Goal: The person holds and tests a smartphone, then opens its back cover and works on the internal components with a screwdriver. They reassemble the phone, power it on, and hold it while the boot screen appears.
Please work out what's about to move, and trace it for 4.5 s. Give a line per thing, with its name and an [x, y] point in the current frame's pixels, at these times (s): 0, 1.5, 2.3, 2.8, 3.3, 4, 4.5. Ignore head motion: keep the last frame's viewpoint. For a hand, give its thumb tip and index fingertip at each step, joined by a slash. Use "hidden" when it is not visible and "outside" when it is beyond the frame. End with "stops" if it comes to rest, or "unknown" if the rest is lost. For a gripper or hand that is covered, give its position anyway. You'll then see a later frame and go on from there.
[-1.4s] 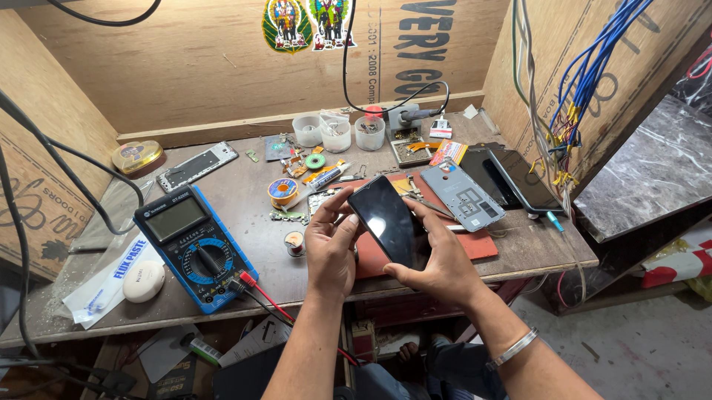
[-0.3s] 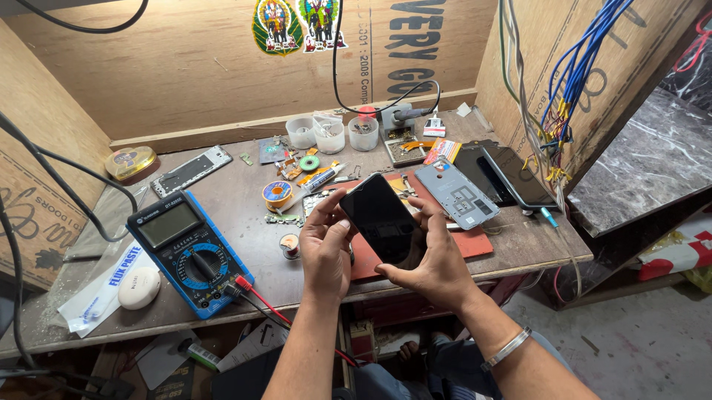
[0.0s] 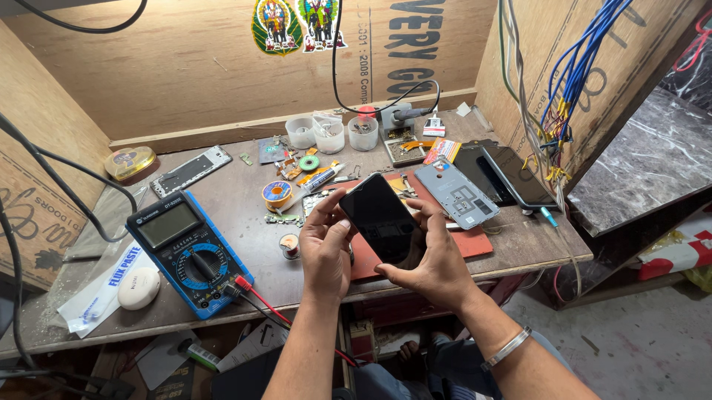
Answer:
black Oppo smartphone: [384, 222] [394, 211] [383, 210] stops
left hand: [347, 222]/[344, 193] [383, 232]/[353, 179] [373, 227]/[348, 180] stops
right hand: [378, 271]/[406, 201] [381, 258]/[421, 202] [400, 239]/[409, 195] [402, 241]/[414, 195] [400, 239]/[408, 197] [401, 240]/[418, 191] [401, 241]/[419, 192]

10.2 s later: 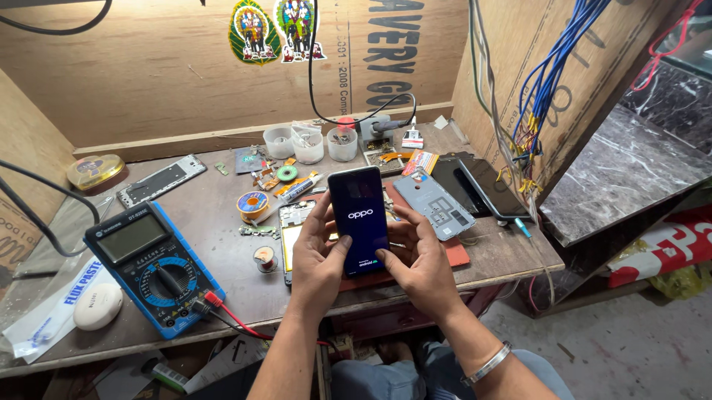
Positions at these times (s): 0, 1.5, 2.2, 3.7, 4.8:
left hand: [350, 239]/[333, 191] [338, 235]/[326, 187] [335, 236]/[326, 186] stops
right hand: [379, 254]/[392, 207] [369, 239]/[379, 193] [371, 238]/[377, 202] [373, 236]/[374, 202] [382, 238]/[373, 199]

